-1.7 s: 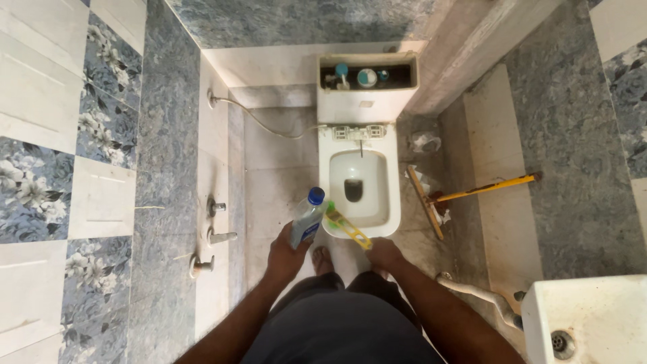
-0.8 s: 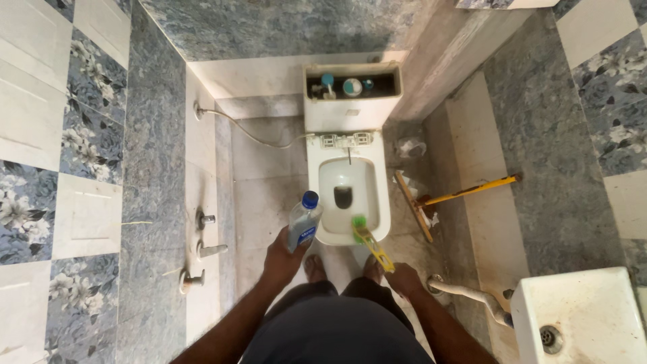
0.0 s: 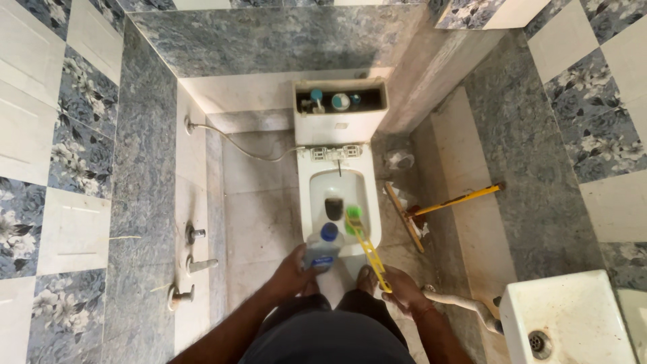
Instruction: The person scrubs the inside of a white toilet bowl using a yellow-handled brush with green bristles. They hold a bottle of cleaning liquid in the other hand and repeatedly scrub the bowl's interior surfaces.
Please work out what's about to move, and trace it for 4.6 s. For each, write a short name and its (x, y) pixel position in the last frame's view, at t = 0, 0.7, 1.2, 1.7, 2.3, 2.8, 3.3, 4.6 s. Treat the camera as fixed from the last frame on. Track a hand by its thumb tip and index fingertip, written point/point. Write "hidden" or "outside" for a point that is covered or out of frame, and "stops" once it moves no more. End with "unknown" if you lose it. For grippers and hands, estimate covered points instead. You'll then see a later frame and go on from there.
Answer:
yellow toilet brush with green bristles: (370, 253) (327, 212) (319, 204) (318, 196) (312, 205) (307, 217) (295, 189) (308, 244)
clear plastic bottle with blue cap and label: (322, 252) (352, 251) (367, 243) (366, 233) (383, 220) (386, 237) (373, 235) (375, 218)
left hand: (326, 266)/(317, 243) (345, 269)/(342, 243) (358, 266)/(356, 244) (359, 252)/(357, 240) (336, 240)/(338, 234) (303, 247)/(300, 224) (294, 228)/(292, 219) (316, 263)/(308, 255)
right hand: (382, 272)/(374, 274) (378, 276)/(370, 267) (374, 263)/(365, 257) (379, 247)/(368, 236) (384, 227)/(384, 213) (384, 240)/(387, 226) (374, 237)/(378, 229) (377, 221)/(378, 209)

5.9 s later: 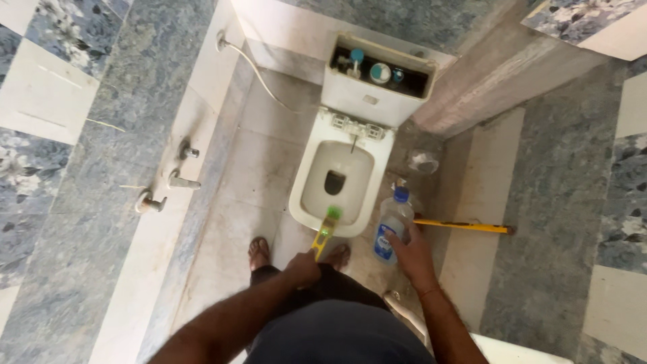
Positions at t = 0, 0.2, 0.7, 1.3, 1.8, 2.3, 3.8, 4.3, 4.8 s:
yellow toilet brush with green bristles: (321, 242) (325, 246) (335, 251) (343, 245) (347, 240) (353, 231) (373, 185) (371, 168) (370, 157)
clear plastic bottle with blue cap and label: (392, 225) (394, 231) (405, 230) (407, 235) (413, 238) (418, 237) (427, 212) (430, 175) (424, 191)
left hand: (315, 267)/(313, 255) (317, 270)/(314, 260) (324, 277)/(327, 263) (327, 268)/(331, 253) (335, 265)/(336, 254) (341, 261)/(340, 244) (356, 211)/(359, 191) (357, 188)/(359, 174) (358, 178)/(357, 169)
right hand: (389, 234)/(399, 218) (389, 238)/(401, 223) (400, 235)/(411, 220) (403, 241)/(413, 226) (408, 244)/(419, 231) (414, 242)/(424, 230) (426, 214)/(438, 203) (429, 175)/(440, 168) (422, 193)/(432, 184)

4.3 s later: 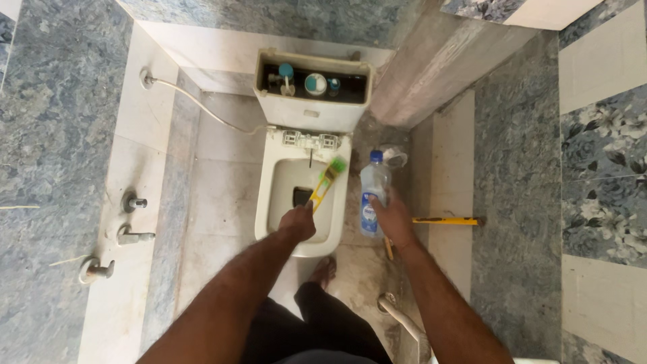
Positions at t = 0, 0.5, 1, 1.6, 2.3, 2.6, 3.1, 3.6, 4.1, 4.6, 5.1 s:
yellow toilet brush with green bristles: (319, 193) (316, 182) (315, 176) (254, 200) (233, 247) (225, 250) (230, 249) (215, 250) (218, 241) (215, 267) (239, 277)
clear plastic bottle with blue cap and label: (374, 195) (371, 214) (372, 247) (360, 244) (315, 268) (291, 281) (275, 292) (264, 292) (263, 289) (271, 294) (284, 302)
left hand: (308, 219)/(309, 202) (307, 207)/(306, 197) (304, 205)/(306, 190) (255, 231)/(248, 219) (235, 280)/(221, 268) (224, 282)/(214, 269) (225, 283)/(214, 269) (208, 286)/(202, 266) (210, 281)/(206, 267) (205, 312)/(213, 289) (235, 307)/(233, 286)
right hand: (371, 197)/(384, 185) (368, 218)/(379, 203) (371, 250)/(381, 235) (358, 249)/(367, 231) (310, 274)/(329, 249) (287, 288)/(310, 263) (269, 298)/(294, 275) (258, 299)/(285, 276) (256, 297)/(282, 272) (264, 302)/(290, 278) (279, 310)/(301, 284)

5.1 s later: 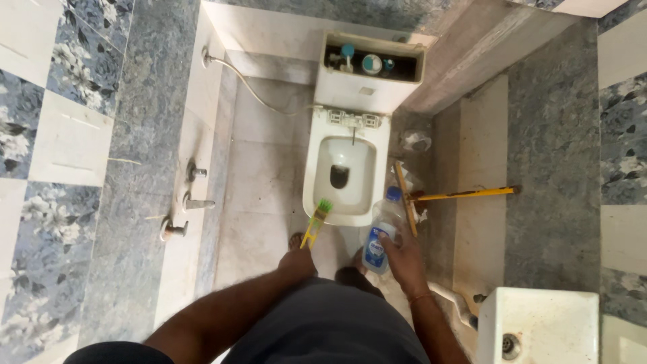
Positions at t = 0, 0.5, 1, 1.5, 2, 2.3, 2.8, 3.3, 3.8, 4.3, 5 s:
yellow toilet brush with green bristles: (314, 227) (337, 231) (343, 231) (345, 226) (336, 205) (333, 198) (336, 203) (342, 202) (336, 209) (337, 204) (344, 206)
clear plastic bottle with blue cap and label: (382, 232) (411, 236) (418, 239) (416, 240) (406, 234) (399, 235) (399, 235) (400, 235) (402, 235) (402, 231) (402, 230)
left hand: (312, 252)/(308, 235) (332, 265)/(327, 260) (340, 266)/(333, 256) (335, 256)/(331, 247) (332, 230)/(328, 226) (330, 224)/(327, 221) (331, 223)/(326, 220) (330, 220)/(326, 217) (325, 230)/(320, 226) (330, 224)/(326, 226) (338, 228)/(336, 224)
right hand: (382, 236)/(393, 219) (410, 242)/(419, 224) (419, 246)/(423, 230) (418, 244)/(422, 228) (407, 240)/(415, 225) (400, 239)/(409, 225) (400, 237)/(408, 224) (402, 237)/(409, 224) (403, 238)/(411, 224) stops

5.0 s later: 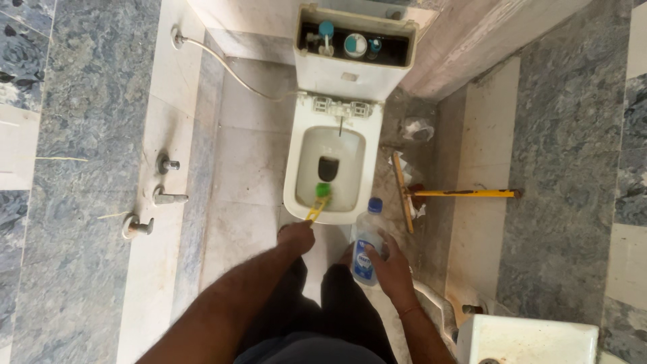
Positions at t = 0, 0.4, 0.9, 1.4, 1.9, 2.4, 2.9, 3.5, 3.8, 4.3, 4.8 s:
yellow toilet brush with green bristles: (316, 208) (312, 203) (315, 205) (309, 201) (307, 201) (304, 193) (300, 185) (302, 173) (305, 161) (328, 154) (334, 177)
left hand: (307, 233)/(307, 227) (304, 233)/(303, 232) (305, 231)/(303, 233) (297, 228)/(296, 229) (295, 231)/(293, 230) (291, 218)/(289, 217) (290, 215)/(288, 215) (292, 198)/(290, 199) (300, 182)/(297, 186) (324, 174)/(321, 177) (318, 204)/(315, 198)

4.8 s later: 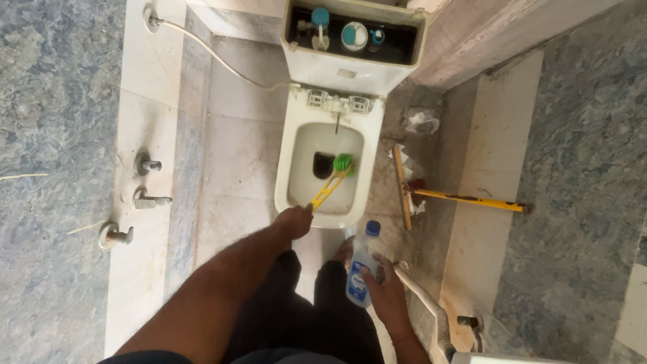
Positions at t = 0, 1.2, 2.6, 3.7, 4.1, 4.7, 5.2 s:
yellow toilet brush with green bristles: (330, 187) (292, 226) (251, 238) (254, 240) (258, 233) (267, 209) (264, 228)
clear plastic bottle with blue cap and label: (363, 265) (338, 273) (317, 309) (310, 287) (310, 286) (314, 283) (314, 279)
left hand: (311, 217)/(308, 209) (278, 250)/(277, 247) (217, 263)/(225, 254) (224, 265)/(230, 254) (229, 258)/(234, 242) (242, 235)/(244, 223) (245, 256)/(243, 243)
right hand: (363, 271)/(375, 255) (334, 282)/(349, 263) (310, 325)/(335, 296) (302, 297)/(328, 272) (302, 298)/(328, 274) (306, 293)/(330, 269) (307, 291)/(332, 268)

